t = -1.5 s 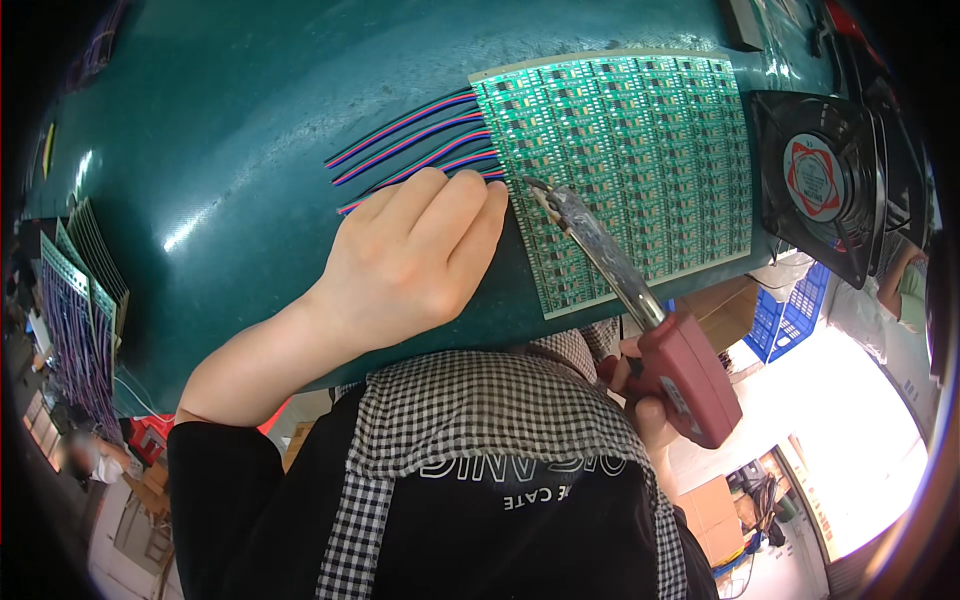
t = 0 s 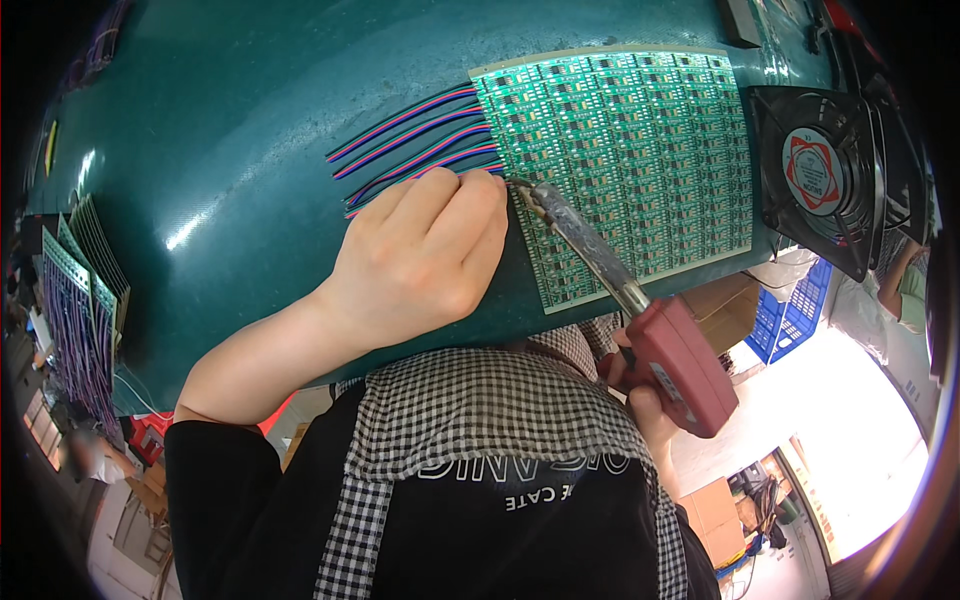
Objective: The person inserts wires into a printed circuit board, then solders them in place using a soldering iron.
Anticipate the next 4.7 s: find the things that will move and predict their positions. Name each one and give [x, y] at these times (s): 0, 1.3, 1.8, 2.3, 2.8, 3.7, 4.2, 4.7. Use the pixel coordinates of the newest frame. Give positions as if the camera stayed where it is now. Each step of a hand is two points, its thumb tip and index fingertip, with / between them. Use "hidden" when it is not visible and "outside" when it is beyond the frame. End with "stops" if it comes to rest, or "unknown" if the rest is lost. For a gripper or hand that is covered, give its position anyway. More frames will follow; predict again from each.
red soldering gun: [651, 325] [651, 331] [651, 334] [683, 335] [746, 342] [672, 338] [657, 341] [653, 346]
left hand: [473, 211]/[473, 204] [467, 214]/[479, 191] [469, 214]/[481, 192] [475, 219]/[483, 198] outside [465, 223]/[494, 201] [474, 227]/[492, 200] [467, 218]/[495, 195]
right hand: [618, 396]/[647, 309] [612, 403]/[651, 320] [598, 409]/[641, 334] [656, 413]/[656, 322] [716, 406]/[727, 335] [652, 410]/[640, 331] [610, 421]/[633, 338] [603, 416]/[642, 345]

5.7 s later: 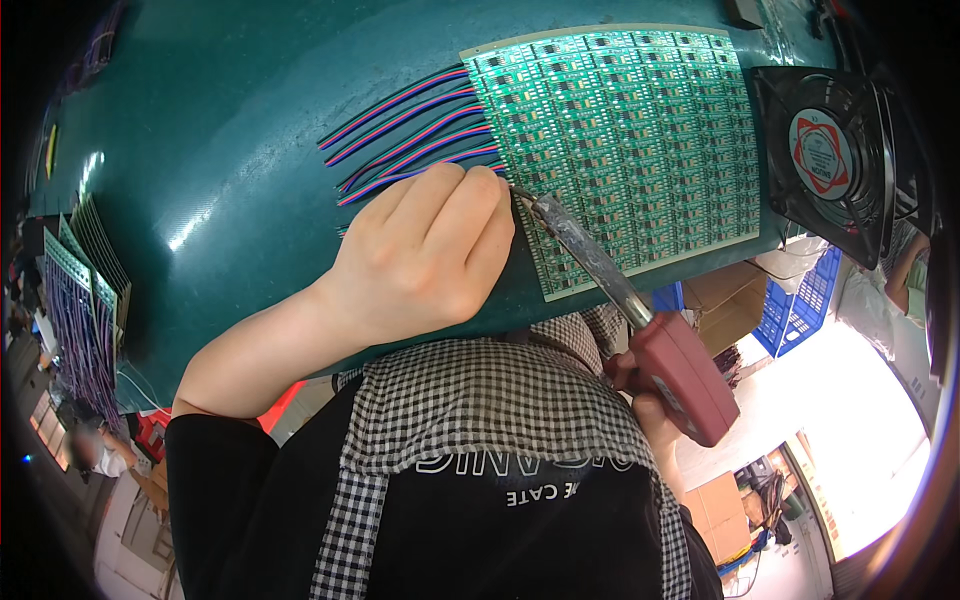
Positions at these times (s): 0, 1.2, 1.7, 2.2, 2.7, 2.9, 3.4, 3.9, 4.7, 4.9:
red soldering gun: [654, 336] [872, 380] [845, 322] [840, 431] [673, 344] [662, 342] [653, 336] [653, 341] stops
multicolored ribbon wire: [435, 183] [419, 179] [430, 210] stops
multicolored ribbon wire: hidden hidden outside [462, 61] [451, 206] [446, 200] [448, 197] [448, 198] [436, 209] [435, 209]
left hand: [472, 204]/[476, 194] [445, 211]/[468, 181] [509, 6]/outside outside [465, 226]/[493, 205] [465, 234]/[491, 205] [466, 229]/[492, 199] [473, 226]/[490, 199] [478, 213]/[481, 210] [478, 213]/[481, 210]
right hand: [608, 407]/[645, 338] [855, 414]/[865, 355] [839, 352]/[848, 310] [794, 465]/[805, 412] [629, 413]/[643, 335] [621, 415]/[645, 332] [603, 402]/[641, 332] [607, 410]/[639, 340] stops

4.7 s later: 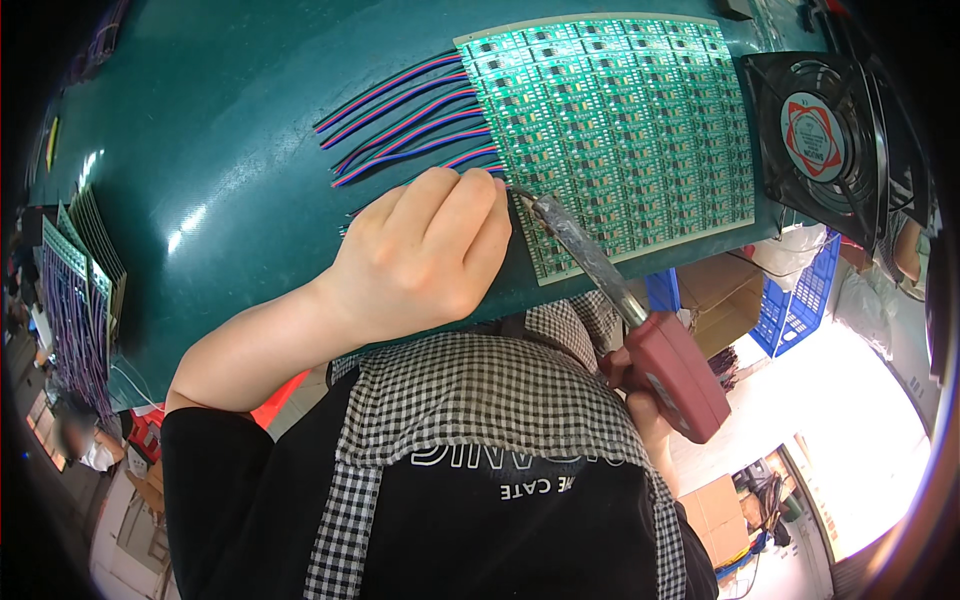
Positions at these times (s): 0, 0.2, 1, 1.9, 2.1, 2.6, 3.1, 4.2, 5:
red soldering gun: [648, 336] [648, 337] [651, 331] [716, 327] [717, 320] [721, 316] [720, 325] [658, 336] [652, 342]
multicolored ribbon wire: hidden hidden hidden outside outside [366, 38] [390, 57] [447, 200] [445, 204]
left hand: [473, 198]/[475, 194] [473, 198]/[475, 194] [472, 213]/[473, 202] [491, 202]/[489, 192] outside [310, 94]/[304, 88] [403, 62]/[409, 46] [462, 235]/[493, 200] [464, 234]/[489, 206]
right hand: [603, 403]/[638, 335] [601, 404]/[636, 338] [607, 400]/[639, 328] [685, 397]/[685, 316] [685, 390]/[696, 317] [697, 387]/[697, 308] [692, 401]/[693, 316] [623, 409]/[639, 327] [610, 411]/[641, 340]

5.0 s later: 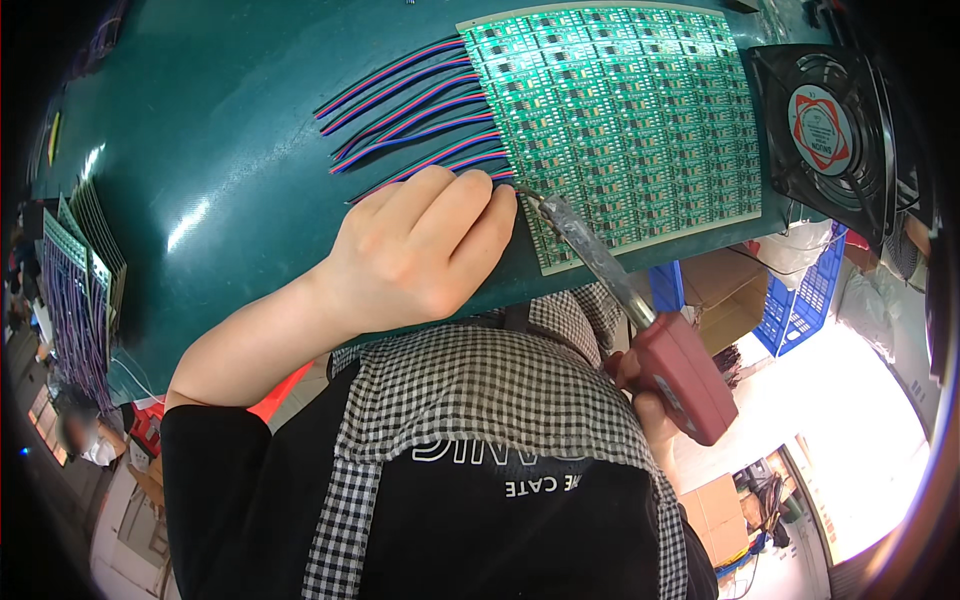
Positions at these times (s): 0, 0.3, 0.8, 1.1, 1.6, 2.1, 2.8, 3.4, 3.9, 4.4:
red soldering gun: [657, 336] [657, 337] [657, 341] [688, 340] [698, 327] [711, 330] [682, 343] [657, 338] [672, 346] [663, 347]
multicolored ribbon wire: [447, 190] [446, 193] [443, 201] [440, 208] [442, 220] stops
multicolored ribbon wire: hidden hidden hidden hidden hidden outside [461, 212] stops
left hand: [467, 222]/[492, 193] [472, 211]/[489, 197] [466, 224]/[499, 195] [464, 232]/[497, 201] outside outside [478, 223]/[506, 207] [476, 230]/[506, 207] stops
right hand: [615, 405]/[646, 334] [608, 407]/[644, 338] [612, 407]/[648, 342] [662, 419]/[658, 327] [683, 404]/[670, 321] [685, 410]/[679, 324] [663, 421]/[652, 330] [611, 411]/[642, 337] [638, 418]/[657, 331] [620, 420]/[649, 343]

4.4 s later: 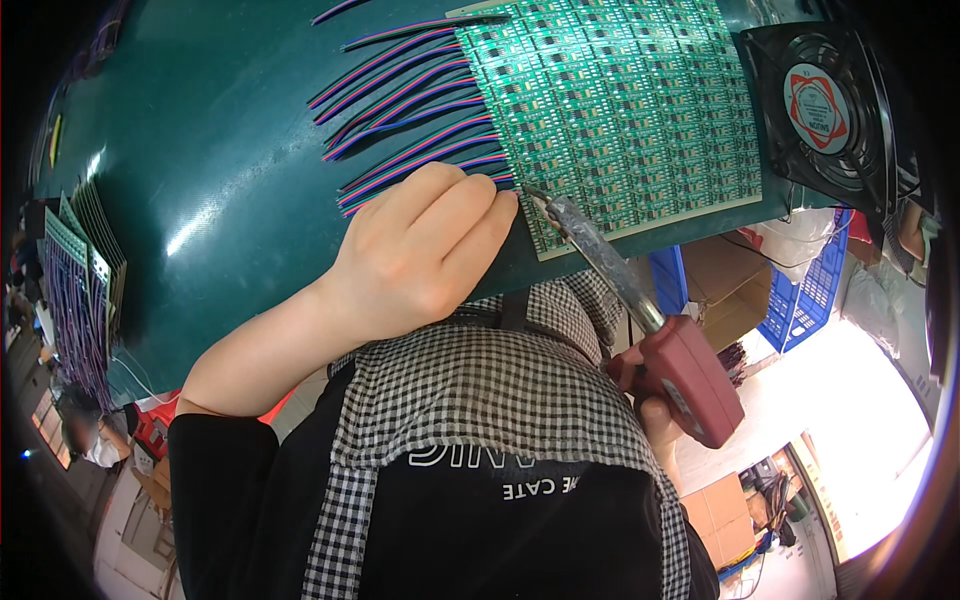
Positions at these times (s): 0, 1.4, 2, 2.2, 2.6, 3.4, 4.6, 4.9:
red soldering gun: [666, 339] [658, 341] [702, 329] [703, 328] [713, 340] [663, 343] [655, 340] [663, 343]
multicolored ribbon wire: [357, 1] [357, 1] [357, 1] outside [425, 53] [461, 221] stops
left hand: [475, 221]/[500, 196] [471, 237]/[504, 195] [467, 231]/[498, 195] outside [475, 214]/[510, 196] [471, 247]/[505, 214] [471, 255]/[504, 209] [474, 252]/[511, 208]
right hand: [622, 415]/[651, 336] [614, 408]/[650, 343] [680, 425]/[672, 324] [683, 411]/[667, 324] [689, 417]/[671, 330] [620, 415]/[647, 339] [613, 411]/[642, 342] [630, 415]/[643, 344]

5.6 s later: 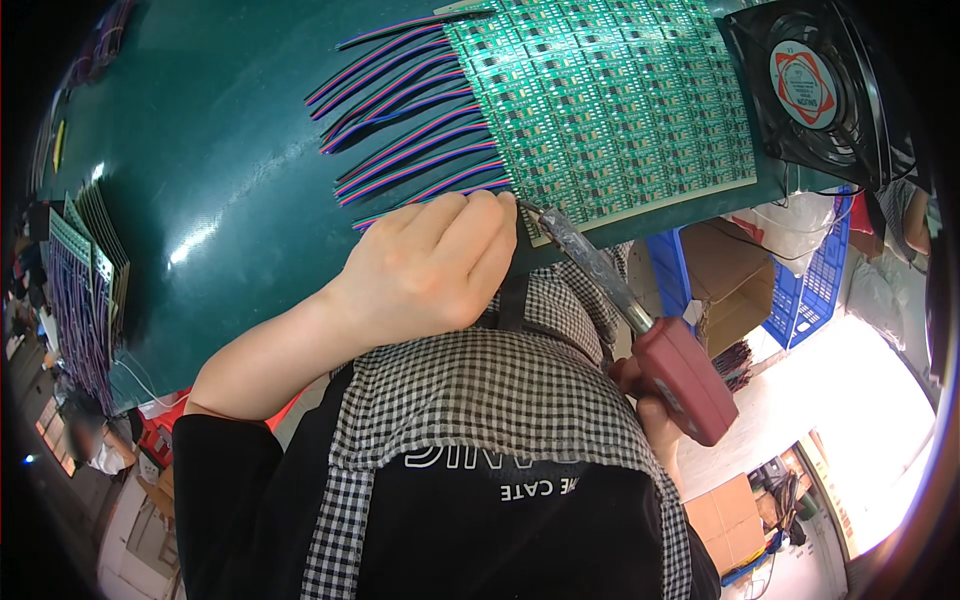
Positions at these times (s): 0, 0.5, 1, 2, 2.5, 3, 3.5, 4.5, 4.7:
red soldering gun: [655, 340] [668, 341] [663, 337] [879, 274] [884, 112] hidden [888, 374] [687, 360] [674, 350]
multicolored ribbon wire: [453, 216] [453, 215] [452, 217] [445, 227] [440, 233] [440, 233] [440, 233] hidden hidden
multicolored ribbon wire: outside outside outside outside outside outside outside [465, 225] [464, 227]
left hand: [474, 235]/[508, 196] [480, 226]/[499, 201] [484, 221]/[493, 206] [454, 219]/[474, 193] [326, 76]/[346, 38] outside outside [479, 234]/[500, 215] [481, 241]/[504, 215]
right hand: [624, 408]/[650, 343] [631, 411]/[653, 339] [628, 406]/[649, 336] [845, 283]/[874, 279] unknown

